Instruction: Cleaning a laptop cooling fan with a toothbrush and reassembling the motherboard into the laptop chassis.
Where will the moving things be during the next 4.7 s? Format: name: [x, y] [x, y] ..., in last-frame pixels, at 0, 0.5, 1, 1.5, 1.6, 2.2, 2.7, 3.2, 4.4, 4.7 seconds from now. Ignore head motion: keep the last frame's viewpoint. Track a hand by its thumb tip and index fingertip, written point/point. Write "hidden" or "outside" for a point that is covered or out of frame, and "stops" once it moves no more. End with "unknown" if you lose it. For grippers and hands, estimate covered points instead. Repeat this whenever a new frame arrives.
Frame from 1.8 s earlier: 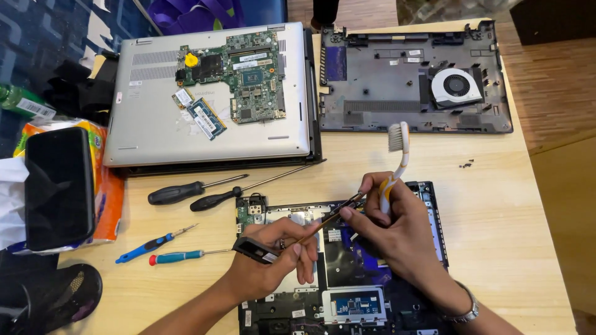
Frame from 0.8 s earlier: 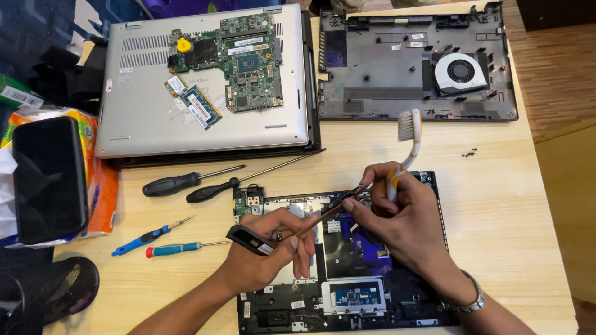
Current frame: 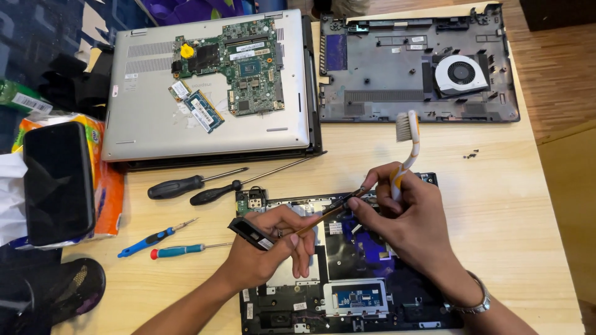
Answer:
white and orange toothbrush: [406, 166] [402, 166] [406, 166] [396, 169] [395, 170] [398, 165] [392, 169] [387, 171] [390, 168] [391, 163]

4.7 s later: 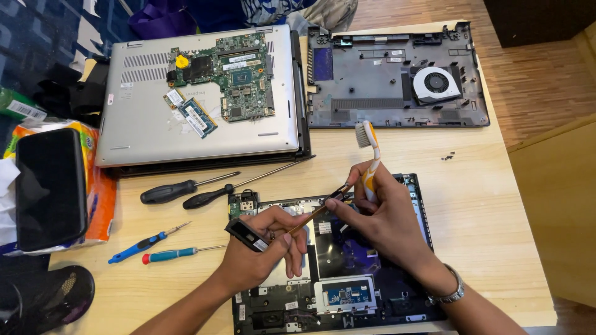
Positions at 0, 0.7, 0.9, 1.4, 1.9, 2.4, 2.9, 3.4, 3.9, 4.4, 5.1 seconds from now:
white and orange toothbrush: [374, 165] [367, 175] [371, 174] [369, 175] [374, 176] [368, 182] [366, 183] [370, 181] [375, 173] [366, 179] [375, 171]
left hand: [294, 234]/[309, 225] [295, 238]/[310, 228] [292, 239]/[308, 229] [294, 241]/[309, 225] [292, 238]/[307, 223] [286, 232]/[303, 220] [285, 225]/[295, 222] [285, 226]/[298, 222] [284, 226]/[298, 215] [287, 230]/[302, 219] [291, 231]/[304, 219]
right hand: [330, 203]/[351, 189] [327, 206]/[346, 190] [327, 207]/[349, 192] [327, 205]/[347, 187] [333, 203]/[347, 185] [331, 203]/[344, 182] [329, 203]/[345, 175] [331, 202]/[343, 178] [334, 202]/[336, 169] [329, 201]/[339, 174] [331, 201]/[337, 178]

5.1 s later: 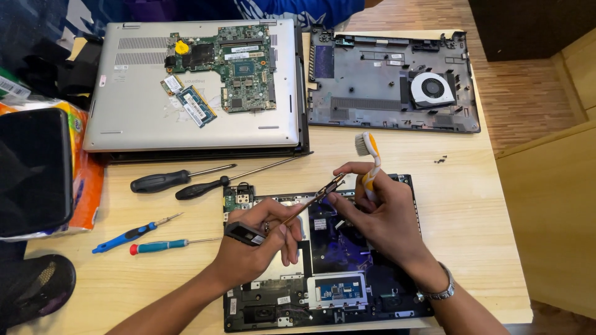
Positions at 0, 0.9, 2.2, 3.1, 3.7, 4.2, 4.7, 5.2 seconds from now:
white and orange toothbrush: [375, 169] [376, 164] [373, 173] [384, 169] [372, 156] [335, 176] [329, 180] [326, 182]
copper heat pipe with black heatsink fins: [290, 219] [289, 221] [296, 224] [291, 202] [278, 182] [263, 189] [267, 186] [269, 184]
left hand: [290, 226]/[304, 214] [290, 231]/[305, 216] [291, 236]/[304, 215] [261, 230]/[277, 208] [244, 201]/[271, 195] [246, 208]/[251, 209] stops
right hand: [331, 197]/[338, 174] [330, 196]/[338, 177] [328, 201]/[342, 184] [337, 199]/[355, 195] [364, 176]/[364, 160] [339, 194]/[335, 177] [343, 195]/[332, 187] [338, 196]/[329, 187]

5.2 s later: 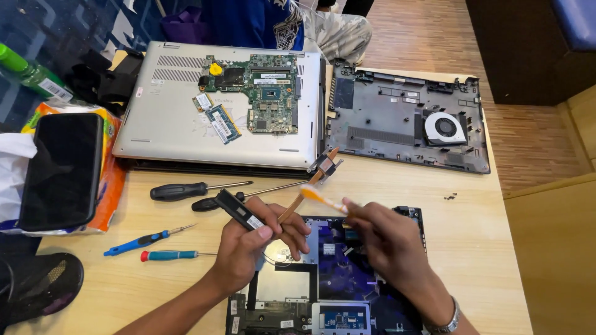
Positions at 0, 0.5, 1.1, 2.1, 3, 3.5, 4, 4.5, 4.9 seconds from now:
white and orange toothbrush: [343, 209] [352, 204] [335, 240] [391, 191] [341, 220] [328, 224] [334, 226] [336, 223] [324, 243]
copper heat pipe with black heatsink fins: [292, 207] [291, 208] [230, 205] [261, 203] [263, 222] [269, 220] [266, 225] stops
left hand: [272, 230]/[276, 231] [275, 223]/[287, 213] [283, 239]/[270, 223] [297, 238]/[266, 231] [295, 247]/[261, 241] [300, 246]/[262, 242] [300, 257]/[264, 246] stops
right hand: [354, 224]/[346, 215] [359, 219]/[356, 202] [342, 252]/[337, 235] [388, 209]/[388, 189] [355, 231]/[343, 211] [345, 235]/[331, 215] [352, 239]/[338, 218] [352, 236]/[341, 217] [344, 248]/[329, 231]

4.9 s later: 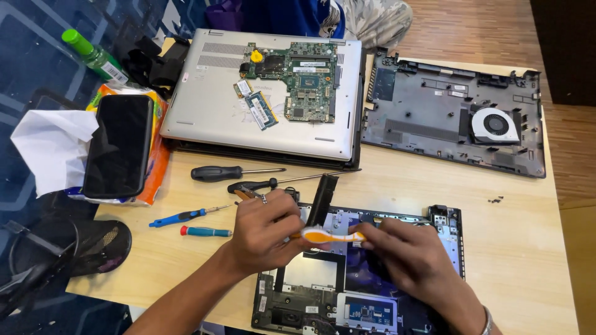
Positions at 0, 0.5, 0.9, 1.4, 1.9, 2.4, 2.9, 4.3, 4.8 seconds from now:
white and orange toothbrush: [352, 237] [436, 163] [473, 156] [508, 162] [496, 156] [480, 157] [475, 154] [447, 164] [524, 138]
copper heat pipe with black heatsink fins: [293, 210] [291, 223] [301, 218] [379, 265] [331, 133] [202, 87] [203, 95] [198, 93] [198, 93]
left hand: [328, 246]/[296, 233] [329, 268]/[287, 247] [340, 242]/[312, 233] [400, 321]/[382, 294] [358, 168]/[339, 155] [216, 126]/[211, 117] [200, 127]/[208, 117] [256, 189]/[268, 186] [263, 193]/[272, 190]
right hand: [372, 244]/[358, 226] [434, 183]/[426, 165] [467, 175]/[456, 161] [507, 176]/[498, 162] [492, 169]/[488, 159] [476, 170]/[475, 158] [472, 170]/[476, 159] [444, 175]/[456, 188] [506, 150]/[495, 167]

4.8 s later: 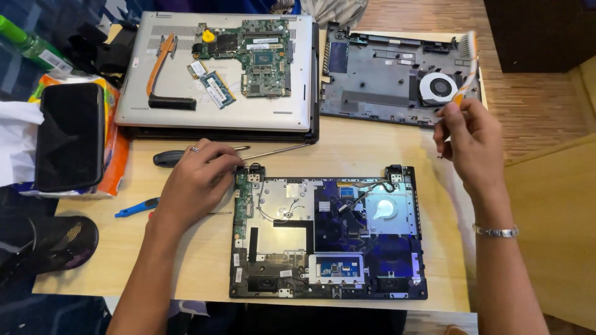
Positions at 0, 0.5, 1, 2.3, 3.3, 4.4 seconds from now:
white and orange toothbrush: [462, 91] [462, 104] [458, 107] [455, 106] [443, 103] [454, 96]
left hand: [232, 168]/[240, 164] [249, 170]/[257, 162] [249, 172]/[260, 167] [243, 176]/[257, 172] [254, 173]/[260, 165] [259, 173]/[265, 165]
right hand: [448, 105]/[442, 121] [446, 110]/[449, 124] [444, 111]/[451, 122] [442, 114]/[452, 122] [437, 115]/[437, 119] [449, 108]/[438, 116]

